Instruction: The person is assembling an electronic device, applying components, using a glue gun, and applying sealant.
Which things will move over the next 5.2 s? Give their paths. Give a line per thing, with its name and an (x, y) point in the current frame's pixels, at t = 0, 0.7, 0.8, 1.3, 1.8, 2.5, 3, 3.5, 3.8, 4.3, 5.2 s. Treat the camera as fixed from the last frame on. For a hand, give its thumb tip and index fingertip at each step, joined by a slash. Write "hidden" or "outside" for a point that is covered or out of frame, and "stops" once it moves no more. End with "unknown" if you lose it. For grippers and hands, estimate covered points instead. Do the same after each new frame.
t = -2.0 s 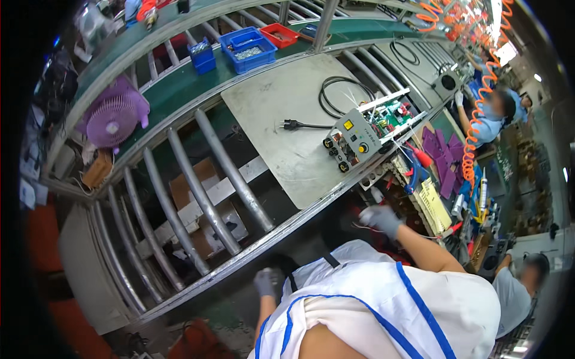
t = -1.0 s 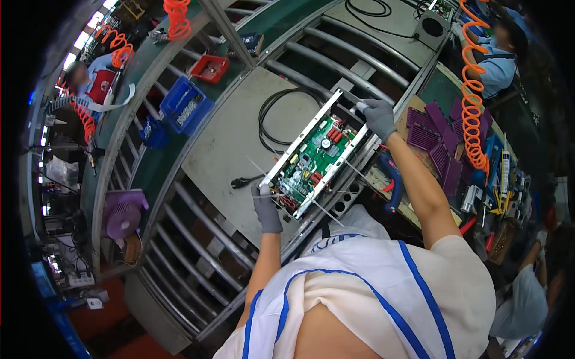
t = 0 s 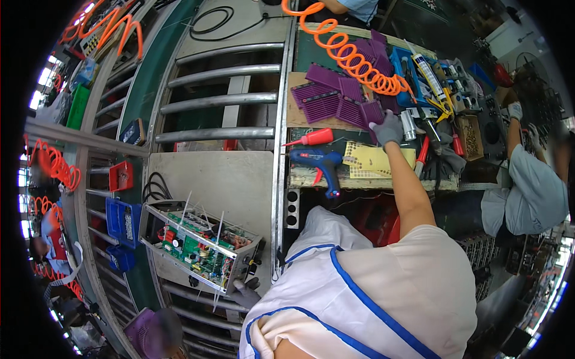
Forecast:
open welding machine chassis with power cord: (202, 245) (200, 241) (200, 241) (200, 241) (200, 241) (200, 241) (200, 241) (200, 241) (200, 241) (200, 241) (156, 236)
purple plastic vent grille: (374, 118) (353, 164) (315, 211) (287, 253) (263, 249) (262, 250) (261, 249) (257, 247) (257, 246) (254, 241) (160, 248)
left hand: (234, 282)/(230, 278) (260, 280)/(238, 279) (282, 274)/(262, 265) (280, 271)/(270, 264) (258, 263)/(238, 260) (260, 266)/(240, 266) (257, 266)/(249, 266) (253, 266)/(247, 266) (254, 266)/(248, 266) (252, 258)/(240, 259) (159, 260)/(167, 260)
right hand: (368, 124)/(384, 108) (352, 165)/(352, 140) (324, 207)/(313, 186) (302, 239)/(296, 232) (276, 228)/(263, 230) (276, 229)/(266, 230) (272, 233)/(271, 222) (268, 229)/(270, 219) (268, 228)/(270, 218) (263, 224)/(257, 212) (165, 224)/(164, 210)

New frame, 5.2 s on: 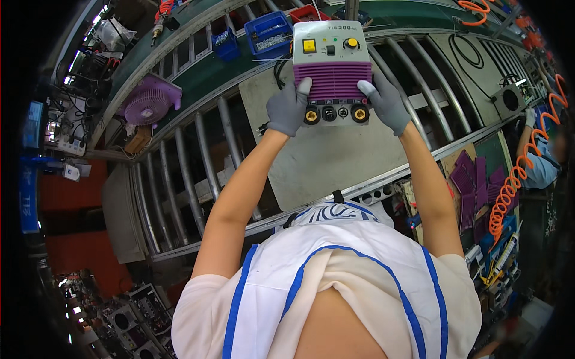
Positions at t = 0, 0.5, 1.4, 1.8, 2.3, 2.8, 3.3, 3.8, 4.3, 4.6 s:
open welding machine chassis with power cord: (331, 72) (317, 39) (329, 59) (353, 95) (355, 109) (355, 112) (369, 100) (365, 112) (355, 130) (357, 136)
purple plastic vent grille: (332, 80) (320, 40) (334, 71) (361, 148) (348, 174) (346, 174) hidden hidden hidden (380, 177)
blue hot glue gun: (413, 211) (413, 211) (413, 211) (413, 211) (413, 211) (413, 211) (413, 211) (413, 211) (413, 211) (443, 197)
left hand: (311, 82)/(299, 91) (295, 39)/(290, 57) (308, 68)/(303, 77) (343, 152)/(334, 144) (290, 99)/(294, 97) (319, 57)/(316, 57) (316, 41)/(316, 43) (336, 76)/(336, 73) (293, 117)/(286, 101) (296, 109)/(295, 103)
right hand: (360, 81)/(363, 77) (338, 50)/(341, 39) (361, 54)/(361, 59) (381, 140)/(384, 138) (368, 174)/(383, 149) (372, 162)/(382, 154) (360, 176)/(371, 163) (347, 199)/(348, 197) (412, 215)/(429, 210) (415, 214)/(434, 220)

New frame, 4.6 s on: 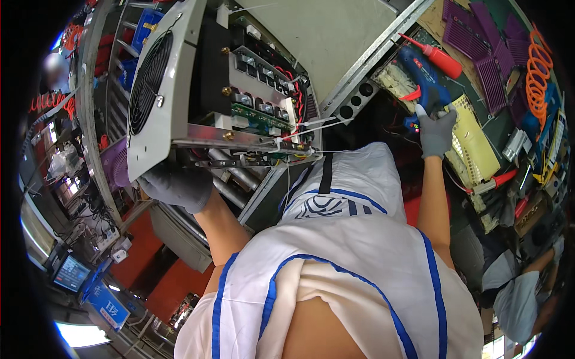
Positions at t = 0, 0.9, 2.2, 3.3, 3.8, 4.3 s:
open welding machine chassis with power cord: (229, 94) (228, 89) (223, 96) (235, 121) (232, 95) (261, 97)
purple plastic vent grille: (310, 106) (304, 108) hidden (313, 108) (287, 32) (321, 64)
blue hot glue gun: (428, 88) (416, 97) (370, 87) (375, 69) (356, 9) outside
left hand: (140, 158)/(144, 142) (135, 116)/(134, 106) (140, 142)/(138, 128) (183, 185)/(183, 166) (203, 156)/(204, 146) (227, 160)/(228, 142)
right hand: (416, 108)/(449, 106) (428, 135)/(414, 104) (393, 110)/(380, 94) (396, 109)/(390, 87) (368, 62)/(367, 29) (296, 29)/outside

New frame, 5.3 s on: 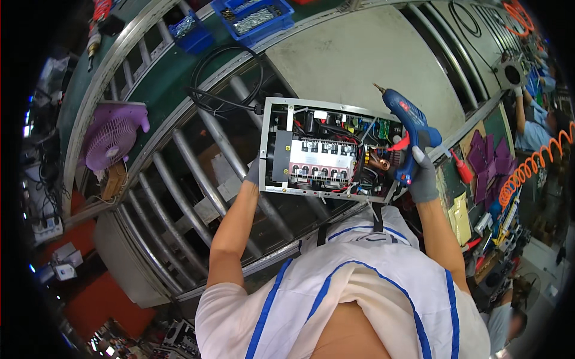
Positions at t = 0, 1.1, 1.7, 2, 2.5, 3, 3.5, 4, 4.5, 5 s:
open welding machine chassis with power cord: (328, 151) (318, 161) hidden hidden hidden (318, 161) stops
blue hot glue gun: (411, 126) (410, 160) (403, 166) (402, 167) (403, 167) (432, 183) (425, 194) (408, 188) stops
left hand: (276, 140)/(287, 142) (248, 174)/(259, 169) unknown
right hand: (417, 149)/(407, 132) (406, 187)/(416, 175) (397, 193)/(410, 179) (398, 194)/(410, 180) (396, 197)/(409, 180) (417, 213)/(428, 199) (412, 220)/(424, 207) (398, 214)/(412, 200) stops

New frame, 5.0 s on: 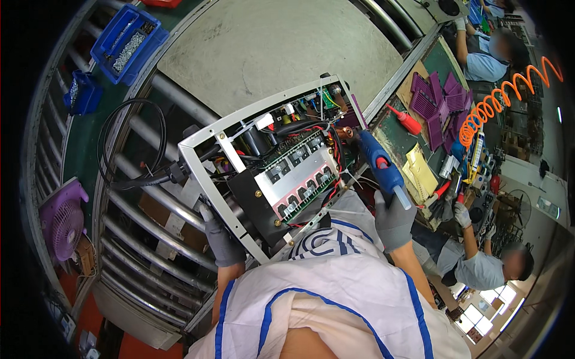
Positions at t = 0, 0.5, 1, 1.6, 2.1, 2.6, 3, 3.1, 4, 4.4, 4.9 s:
open welding machine chassis with power cord: (276, 164) (276, 167) (277, 167) (279, 162) (273, 143) (275, 144) (283, 155) (290, 156) (323, 58) (276, 53) (245, 93)
purple plastic vent grille: (354, 114) (352, 115) (352, 115) (359, 119) (351, 108) (354, 110) (366, 128) (374, 132) (351, 101) (351, 67) (309, 42)
blue hot glue gun: (382, 164) (377, 166) (376, 167) (418, 168) (424, 166) (430, 151) (433, 145) (437, 142) (461, 113) (445, 93) (387, 33)
left hand: (201, 206)/(220, 192) (202, 207)/(225, 196) (201, 206)/(223, 194) (197, 197)/(218, 184) (205, 186)/(213, 176) (201, 180)/(209, 169) (186, 208)/(193, 192) (187, 207)/(194, 188) outside (136, 74)/(145, 48) (170, 154)/(167, 139)
right hand: (380, 194)/(392, 175) (377, 194)/(388, 180) (376, 195)/(385, 181) (419, 200)/(410, 179) (431, 196)/(416, 175) (438, 179)/(423, 161) (440, 173)/(425, 152) (444, 169)/(429, 148) (465, 142)/(450, 119) (451, 121)/(438, 109) (400, 65)/(394, 52)

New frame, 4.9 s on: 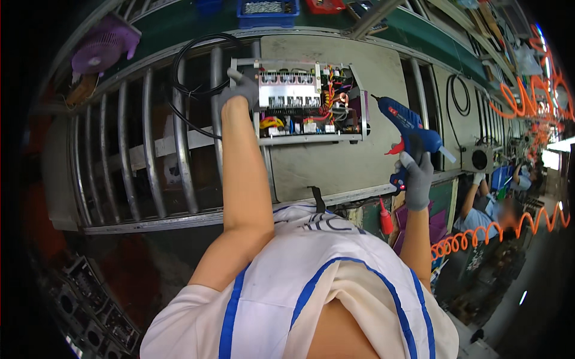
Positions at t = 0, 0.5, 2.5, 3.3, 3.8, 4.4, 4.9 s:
open welding machine chassis with power cord: (301, 101) (293, 103) (289, 107) stops
purple plastic vent grille: (362, 106) (360, 103) (356, 95) stops
blue hot glue gun: (411, 130) (398, 144) (366, 142) (361, 122) (363, 117) (364, 116) (369, 118)
left hand: (224, 89)/(232, 80) (236, 94)/(239, 89) (232, 142)/(238, 122) stops
right hand: (404, 154)/(407, 146) (386, 170)/(395, 155) (356, 163)/(367, 154) (354, 149)/(372, 130) (356, 139)/(372, 125) (357, 137)/(371, 129) (358, 142)/(373, 131)

